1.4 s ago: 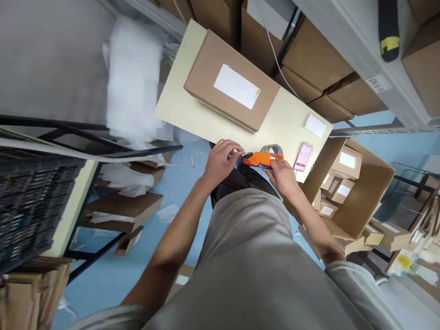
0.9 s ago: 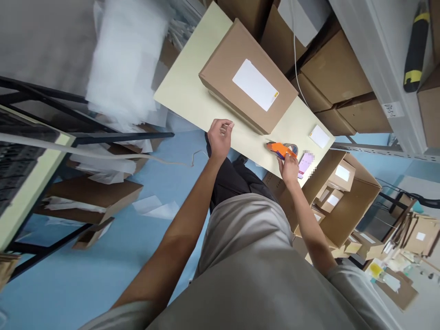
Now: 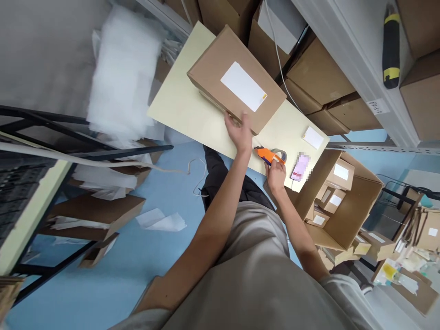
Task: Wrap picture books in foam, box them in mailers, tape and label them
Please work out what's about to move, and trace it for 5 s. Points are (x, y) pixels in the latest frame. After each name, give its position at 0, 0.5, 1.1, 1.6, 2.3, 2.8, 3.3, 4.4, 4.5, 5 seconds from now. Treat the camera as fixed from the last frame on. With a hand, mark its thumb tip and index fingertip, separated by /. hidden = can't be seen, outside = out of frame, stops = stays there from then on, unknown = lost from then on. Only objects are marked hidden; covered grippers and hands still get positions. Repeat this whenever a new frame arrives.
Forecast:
brown cardboard mailer box: (236, 82) (254, 90) (253, 93) (236, 92) (239, 96) (246, 104) (234, 106) (235, 111) (233, 110) (223, 107)
orange and blue tape dispenser: (271, 157) (246, 161) (282, 148) (251, 161) (268, 168) (271, 150) (246, 152) (279, 166) (275, 162) (257, 161)
left hand: (248, 111)/(234, 101) (260, 117)/(243, 96) (257, 118)/(239, 97) (253, 114)/(234, 87) (263, 125)/(251, 99) (256, 140)/(254, 111) (265, 124)/(256, 102) (273, 138)/(270, 136) (269, 141)/(269, 133) (248, 146)/(252, 121)
right hand: (266, 163)/(269, 164) (239, 165)/(246, 166) (281, 157)/(283, 152) (257, 170)/(254, 166) (267, 178)/(270, 172) (272, 158)/(274, 154) (250, 163)/(248, 156) (280, 175)/(281, 171) (273, 172)/(276, 167) (258, 171)/(260, 162)

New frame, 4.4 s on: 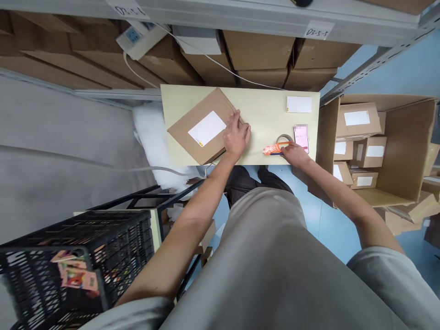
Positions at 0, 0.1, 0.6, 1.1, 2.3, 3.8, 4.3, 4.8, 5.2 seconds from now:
brown cardboard mailer box: (206, 126) (204, 127) (196, 129) (208, 121) (213, 120) (192, 133) (196, 122) (214, 128) (213, 125)
orange and blue tape dispenser: (278, 147) (272, 146) (256, 153) (253, 148) (272, 124) outside outside stops
left hand: (251, 128)/(251, 126) (249, 132)/(248, 125) (236, 147)/(226, 125) (236, 154)/(237, 133) (234, 148)/(238, 135) (188, 26)/outside (222, 128)/(227, 118) (238, 144)/(240, 140) (239, 143)/(241, 140)
right hand: (281, 155)/(283, 150) (275, 156)/(276, 149) (260, 162)/(259, 153) (259, 155)/(257, 148) (277, 132)/(276, 127) outside (240, 70)/(253, 49) (248, 149)/(245, 140) (248, 147)/(244, 137)

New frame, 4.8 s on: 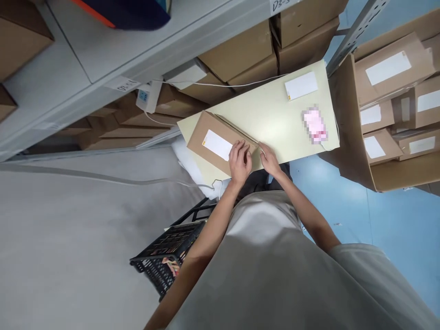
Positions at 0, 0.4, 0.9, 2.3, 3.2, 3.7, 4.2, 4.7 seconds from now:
brown cardboard mailer box: (221, 145) (219, 144) (216, 147) (219, 137) (237, 118) (235, 127) (232, 122) (230, 119)
left hand: (247, 152)/(249, 146) (247, 151)/(249, 147) (220, 123)/(218, 113) (198, 136)/(206, 141) (226, 149)/(224, 147) (219, 144)/(208, 134) (267, 123)/(252, 97) (287, 103)/(287, 97)

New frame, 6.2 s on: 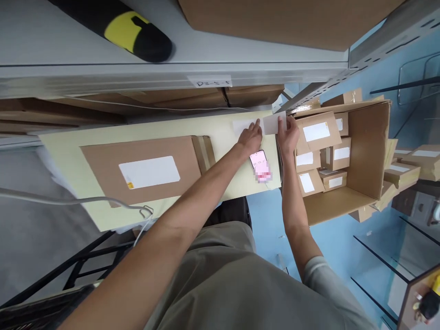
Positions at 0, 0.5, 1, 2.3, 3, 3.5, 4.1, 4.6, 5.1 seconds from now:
white shipping label: (274, 124) (276, 130) (293, 142) outside outside outside outside outside outside
left hand: (258, 146)/(263, 130) (259, 146)/(265, 124) (270, 137)/(266, 125) outside outside unknown
right hand: (281, 115)/(280, 120) (288, 123)/(284, 130) (304, 145)/(298, 147) outside outside outside outside outside outside

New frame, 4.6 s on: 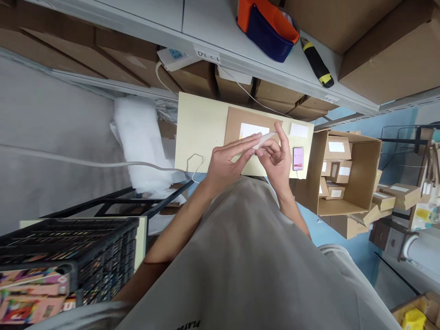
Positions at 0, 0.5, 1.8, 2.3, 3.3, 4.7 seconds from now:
white shipping label: (263, 140) (256, 150) (254, 152) (246, 148) (114, 151) (267, 161)
left hand: (259, 152)/(264, 142) (255, 152)/(261, 143) (256, 155)/(259, 148) (239, 143)/(238, 147) (92, 154)/(109, 160) (262, 173)/(270, 173)
right hand: (252, 150)/(277, 118) (251, 149)/(273, 120) (251, 154)/(272, 123) (247, 154)/(263, 125) unknown

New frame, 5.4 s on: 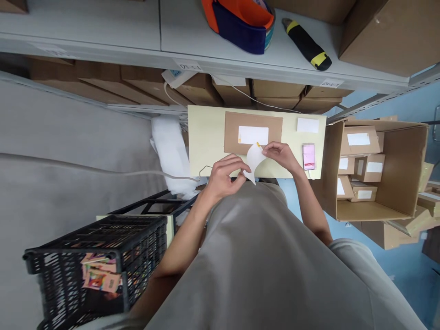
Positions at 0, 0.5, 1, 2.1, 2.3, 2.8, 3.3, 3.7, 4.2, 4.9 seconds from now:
white shipping label: (254, 160) (245, 159) (247, 147) (253, 136) stops
left hand: (243, 173)/(248, 174) (236, 157)/(234, 152) (235, 146)/(233, 148) (239, 135)/(239, 137) (239, 135)/(239, 137) (239, 135)/(239, 137) (240, 135)/(240, 136) (239, 136)/(240, 138) (239, 136)/(239, 138) (245, 133)/(239, 136)
right hand: (260, 152)/(264, 153) (252, 164)/(254, 168) (261, 148)/(264, 152) (268, 137)/(268, 140) (268, 138)/(268, 140) (268, 138)/(267, 141) (269, 139)/(267, 141) (268, 139)/(267, 141) (269, 139)/(268, 141) (263, 131)/(270, 134)

